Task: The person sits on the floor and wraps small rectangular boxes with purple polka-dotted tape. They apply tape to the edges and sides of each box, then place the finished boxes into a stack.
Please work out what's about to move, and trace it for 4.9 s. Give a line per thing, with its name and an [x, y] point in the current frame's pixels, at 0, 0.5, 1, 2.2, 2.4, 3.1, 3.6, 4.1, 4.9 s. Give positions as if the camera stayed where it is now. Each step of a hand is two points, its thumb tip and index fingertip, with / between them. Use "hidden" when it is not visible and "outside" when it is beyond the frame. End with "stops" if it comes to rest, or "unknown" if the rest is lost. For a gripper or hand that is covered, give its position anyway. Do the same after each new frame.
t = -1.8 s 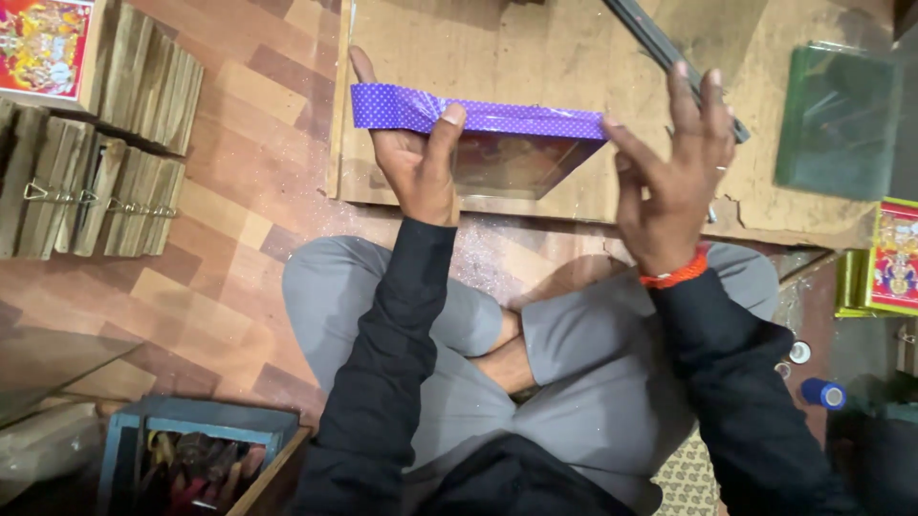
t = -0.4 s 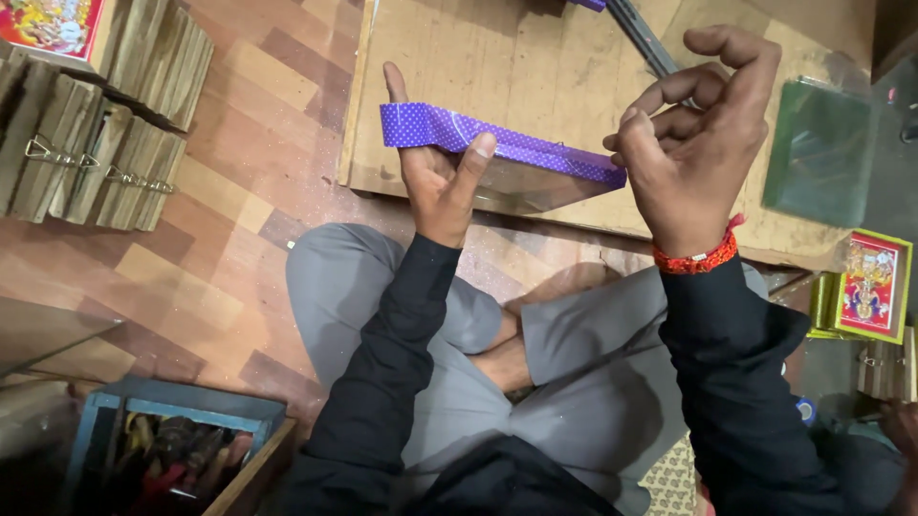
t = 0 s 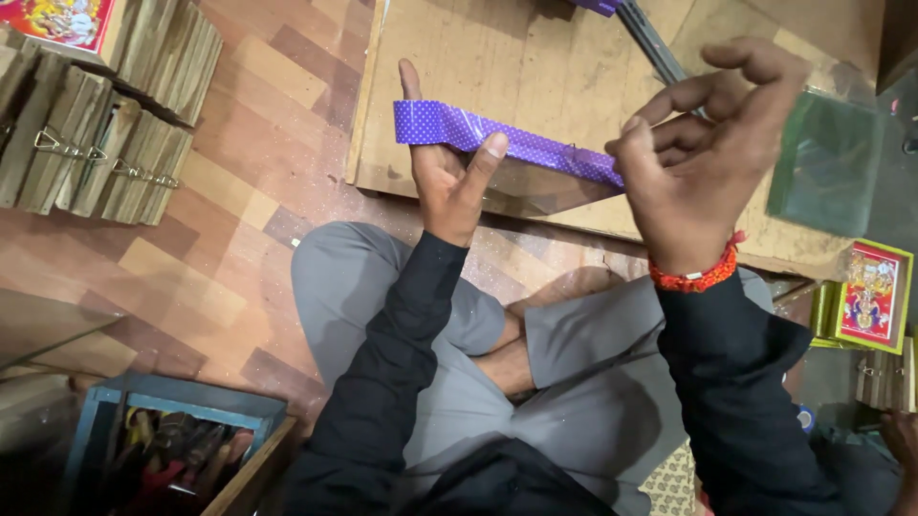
purple polka-dot tape roll: [417, 122] [417, 124] [415, 123] [431, 115] [432, 127] [425, 140] [458, 157] [501, 165] [515, 162]
box-like framed deity picture: [545, 178] [539, 178] [543, 177] [535, 172] [522, 168] [509, 180] [565, 187] [613, 194] [625, 199]
left hand: [500, 138]/[403, 66] [497, 140]/[402, 71] [498, 137]/[402, 68] [502, 123]/[418, 69] [499, 137]/[421, 81] [487, 167]/[412, 90] [538, 176]/[442, 103] [596, 187]/[486, 108] [611, 189]/[503, 105]
right hand: [649, 125]/[720, 73] [607, 99]/[673, 37] [667, 132]/[674, 103] [571, 186]/[569, 140] [549, 171]/[549, 135] [524, 181]/[504, 145] [606, 178]/[615, 162] [654, 196]/[669, 175] [651, 196]/[679, 201]

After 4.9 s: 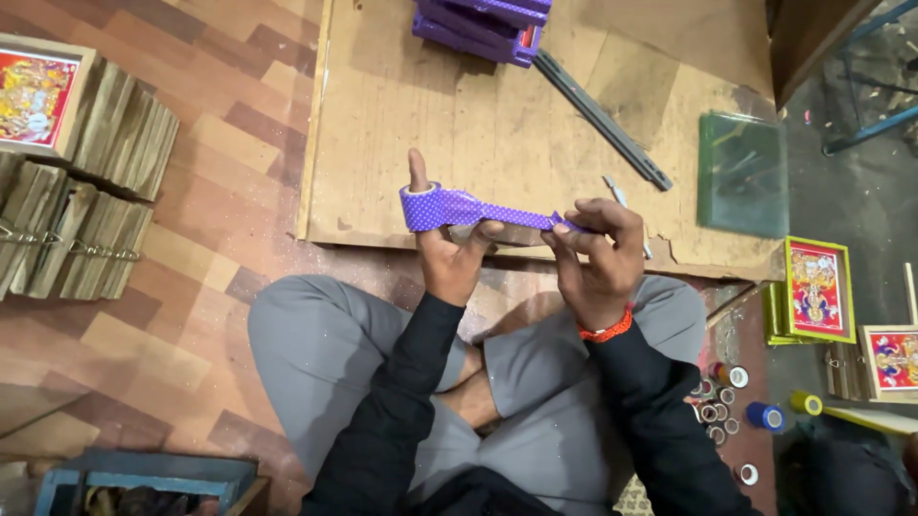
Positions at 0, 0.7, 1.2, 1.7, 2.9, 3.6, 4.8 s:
purple polka-dot tape roll: [422, 208] [435, 213] [431, 212] [429, 216] [423, 216] [503, 243] [364, 211]
box-like framed deity picture: [522, 229] [535, 242] [531, 244] [531, 250] [519, 248] [459, 302] [462, 300]
left hand: [504, 223]/[409, 159] [512, 244]/[427, 162] [507, 247]/[422, 163] [503, 253]/[420, 166] [502, 250]/[414, 165] [519, 288]/[499, 231] [408, 226]/[365, 180]
right hand: [546, 224]/[566, 227] [583, 226]/[586, 160] [571, 225]/[590, 183] [565, 234]/[563, 192] [546, 263]/[533, 233] [515, 324]/[516, 297] [530, 319]/[535, 288]

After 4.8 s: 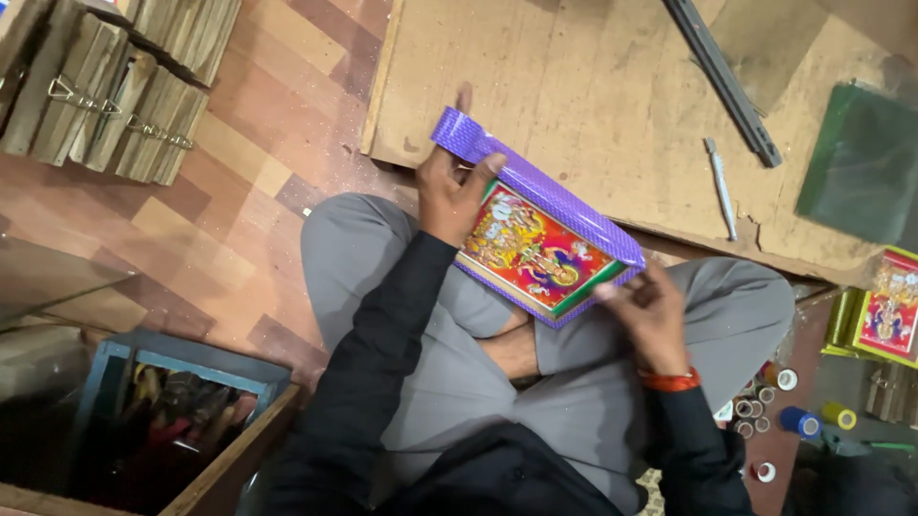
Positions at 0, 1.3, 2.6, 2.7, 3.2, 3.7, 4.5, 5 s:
purple polka-dot tape roll: [456, 132] [454, 144] [438, 180] [436, 181] [433, 188] [466, 184] [500, 133] [491, 146]
box-like framed deity picture: [542, 251] [540, 263] [549, 283] [542, 276] [522, 275] [561, 289] [578, 271] [571, 272]
left hand: [503, 158]/[463, 95] [511, 187]/[460, 105] [491, 207]/[441, 147] [485, 213]/[441, 150] [481, 219]/[439, 160] [527, 226]/[473, 145] [527, 160]/[508, 101] [549, 187]/[497, 103]
right hand: [609, 284]/[620, 252] [547, 210]/[553, 219] [515, 243]/[510, 199] [503, 235]/[497, 198] [541, 273]/[537, 240] [619, 333]/[641, 323] [608, 293]/[610, 274] [605, 293]/[605, 275]

